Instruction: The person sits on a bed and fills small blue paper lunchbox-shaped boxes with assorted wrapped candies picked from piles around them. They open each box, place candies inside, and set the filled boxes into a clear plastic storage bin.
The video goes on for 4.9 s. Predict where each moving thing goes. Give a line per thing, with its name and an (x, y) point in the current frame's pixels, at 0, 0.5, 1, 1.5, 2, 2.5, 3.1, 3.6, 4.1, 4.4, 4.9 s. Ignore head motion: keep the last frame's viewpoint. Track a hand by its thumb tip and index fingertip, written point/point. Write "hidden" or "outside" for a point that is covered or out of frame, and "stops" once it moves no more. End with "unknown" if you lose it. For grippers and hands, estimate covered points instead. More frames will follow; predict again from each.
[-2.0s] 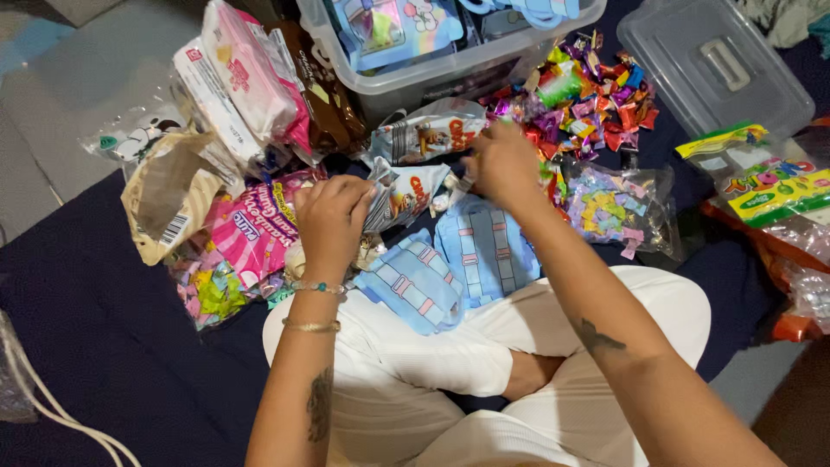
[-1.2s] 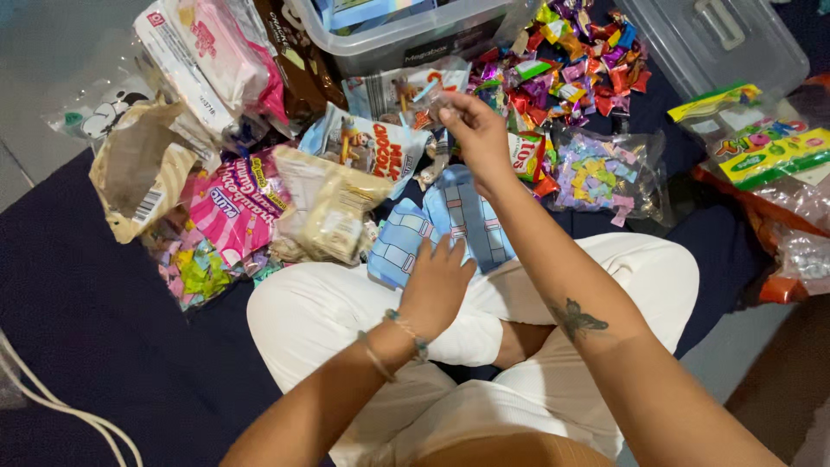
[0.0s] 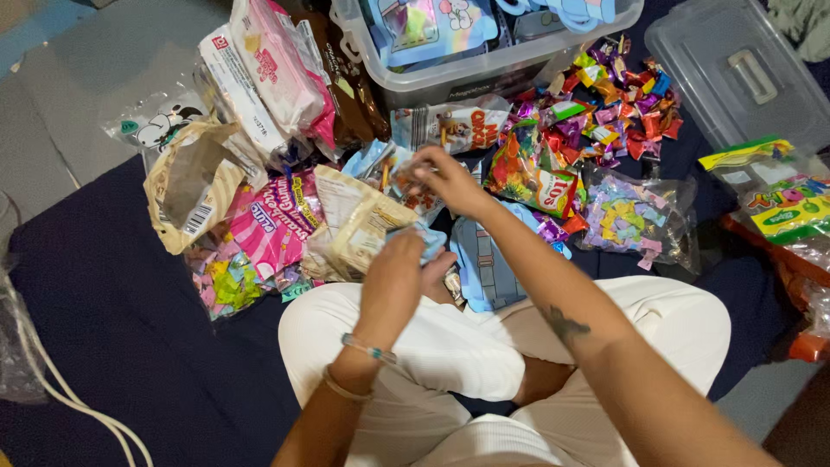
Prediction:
blue backpack-shaped treat pouch: (423, 241) (393, 220) (400, 235) (411, 252) (410, 242) (424, 225) (430, 220) (476, 239) (479, 249) (479, 243) (522, 280)
white and blue milk chocolate bag: (396, 179) (403, 184) (413, 189) (407, 153) (429, 152) (424, 138) (437, 149) stops
left hand: (436, 257)/(421, 244) (395, 230)/(396, 217) (401, 252)/(398, 212) (417, 252)/(403, 216) (397, 212)/(387, 220) (411, 210)/(401, 217) (413, 202)/(404, 213) (447, 225)/(439, 229) (433, 220)/(425, 231) (441, 212)/(431, 222) (495, 234)/(484, 226)
right hand: (414, 170)/(412, 163) (402, 130)/(399, 128) (428, 171)/(424, 173) (404, 151)/(410, 149) (431, 160)/(433, 156) (406, 140)/(408, 136) (441, 221)/(436, 211) (456, 289)/(455, 273) (462, 268)/(467, 249) (491, 247)/(493, 189) (521, 238)/(521, 221)

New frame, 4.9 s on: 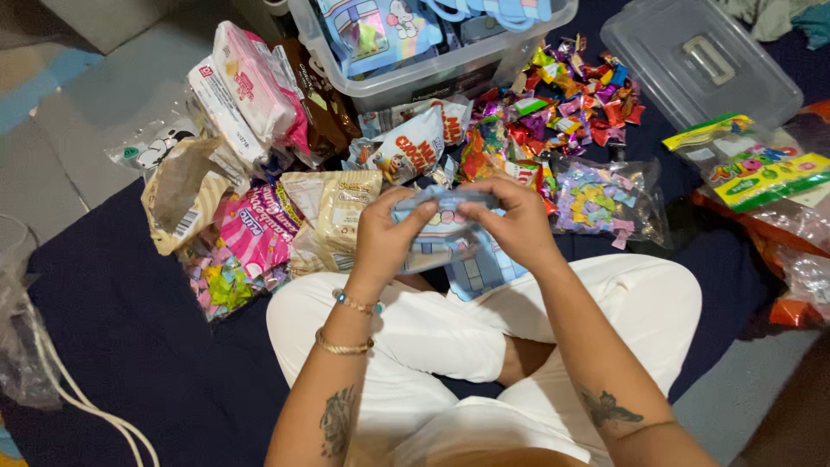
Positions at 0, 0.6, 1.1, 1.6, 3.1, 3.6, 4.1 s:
blue backpack-shaped treat pouch: (441, 231) (496, 256) (524, 208) (454, 201) (408, 235) (419, 241) (411, 217)
cream and gold chocolate bag: (329, 217) (329, 217) (329, 217) (329, 217) (329, 217) (329, 217) (354, 223)
left hand: (437, 206)/(430, 202) (500, 238)/(495, 212) (519, 174)/(510, 153) (452, 203)/(451, 186) (388, 228)/(380, 235) (406, 249)/(393, 252) (401, 242)/(400, 227)
right hand: (467, 211)/(466, 197) (537, 236)/(544, 217) (580, 199)/(586, 198) (489, 188)/(493, 183) (443, 214)/(443, 225) (438, 235)/(447, 230) (344, 244)/(351, 237)

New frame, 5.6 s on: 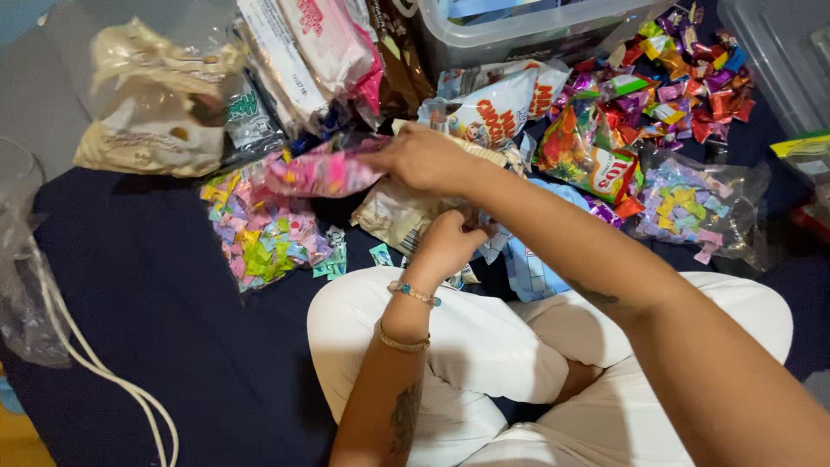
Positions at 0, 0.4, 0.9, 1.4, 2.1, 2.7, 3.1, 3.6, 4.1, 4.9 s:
blue backpack-shaped treat pouch: (490, 236) (492, 230) (494, 222) (510, 221) (554, 237) (585, 234) (620, 254) (602, 219) outside outside
pink strawberry gummy bag: (327, 171) (337, 195) (355, 195) stops
left hand: (492, 232)/(480, 229) (483, 224)/(483, 201) (497, 220)/(491, 215) (501, 210)/(494, 213) (536, 217)/(525, 210) (563, 253)/(573, 245) (599, 244)/(583, 238) (602, 199)/(574, 205) outside outside
right hand: (385, 183)/(370, 167) (372, 185)/(370, 186) (393, 153)/(385, 144) (528, 225)/(507, 212) (585, 212)/(582, 208) (598, 254)/(609, 251) (659, 251)/(666, 239) (616, 229)/(650, 224) outside outside

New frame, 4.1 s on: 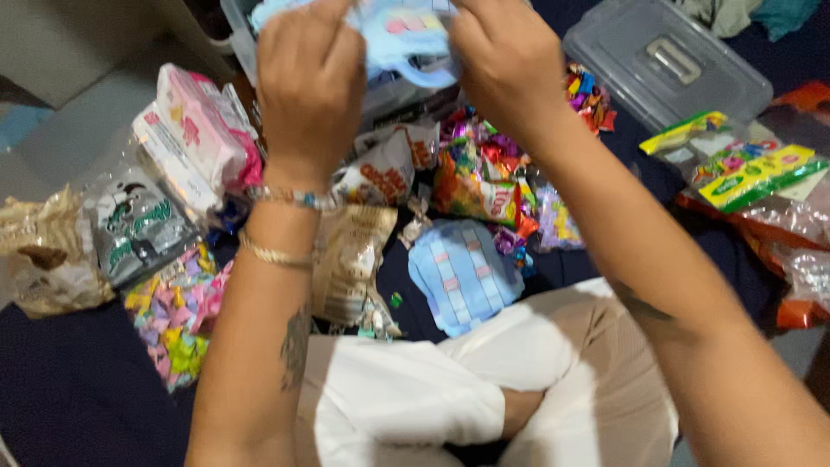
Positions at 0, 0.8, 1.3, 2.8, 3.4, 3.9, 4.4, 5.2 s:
blue backpack-shaped treat pouch: (402, 36) (387, 36) (393, 38) (377, 49) stops
blue backpack-shaped treat pouch: (464, 275) (464, 275) (464, 275) (466, 232) (482, 223) (509, 239) (537, 251) (542, 250)
clear bag of pastel candies: (558, 218) (558, 218) (558, 218) (558, 218) (558, 218) (558, 218) (558, 218) (583, 209)
left hand: (352, 72)/(347, 58) (414, 37)/outside (419, 50)/outside (479, 242)/(468, 251) (493, 243)/(493, 223) (515, 251)/(498, 255) (548, 243)/(567, 230) (564, 238)/(565, 228)
right hand: (471, 51)/(468, 39) (401, 34)/outside (415, 37)/outside (502, 232)/(494, 239) (503, 243)/(499, 244) (568, 235)/(568, 207) (592, 233)/(588, 219) (632, 204)/(620, 199)

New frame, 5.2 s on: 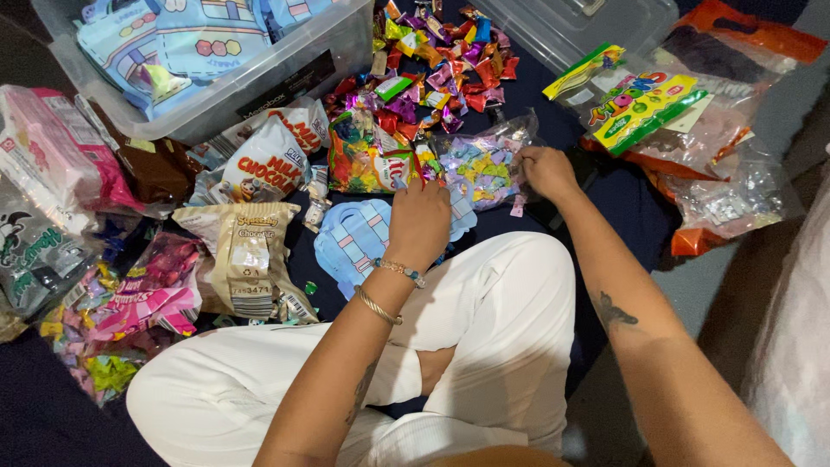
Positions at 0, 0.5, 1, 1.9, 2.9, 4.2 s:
clear bag of pastel candies: (484, 169) (475, 167) (480, 162) (478, 165) (478, 168) (465, 165)
left hand: (437, 211)/(439, 200) (434, 211)/(438, 198) (440, 218)/(444, 195) (435, 224)/(440, 196) (435, 234)/(435, 200) (433, 233)/(433, 195)
right hand: (522, 160)/(513, 155) (507, 180)/(494, 152) (532, 154)/(532, 145) (508, 168)/(499, 141) (500, 174)/(498, 164) (474, 186)/(472, 180)

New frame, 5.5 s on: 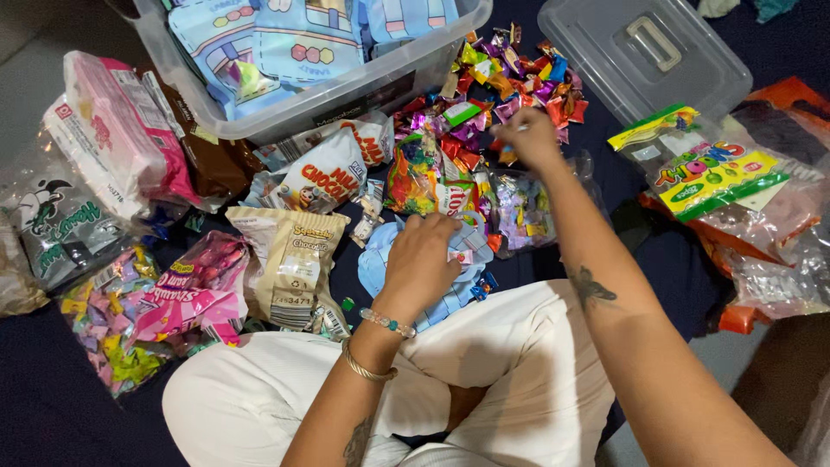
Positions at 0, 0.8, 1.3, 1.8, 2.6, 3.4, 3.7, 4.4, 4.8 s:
blue backpack-shaped treat pouch: (467, 244) (460, 265) (452, 271) (448, 264) (438, 269) (387, 285) (386, 259) (414, 271) (396, 282)
yellow wrapped candy: hidden hidden hidden hidden (451, 232) (386, 293) (387, 266) (410, 280) (394, 288)
left hand: (452, 264)/(460, 226) (446, 283)/(449, 247) (434, 282)/(437, 245) (433, 278)/(437, 241) (444, 290)/(427, 248) (380, 308)/(378, 268) (383, 281)/(379, 241) (406, 296)/(404, 248) (383, 297)/(383, 263)
right hand: (489, 131)/(508, 122) (536, 119)/(530, 128) (558, 106)/(537, 111) (475, 143)/(485, 111) (440, 246)/(455, 215) (478, 145)/(487, 126) (499, 129)/(503, 132) (468, 243)/(462, 226) (475, 173)/(476, 157)

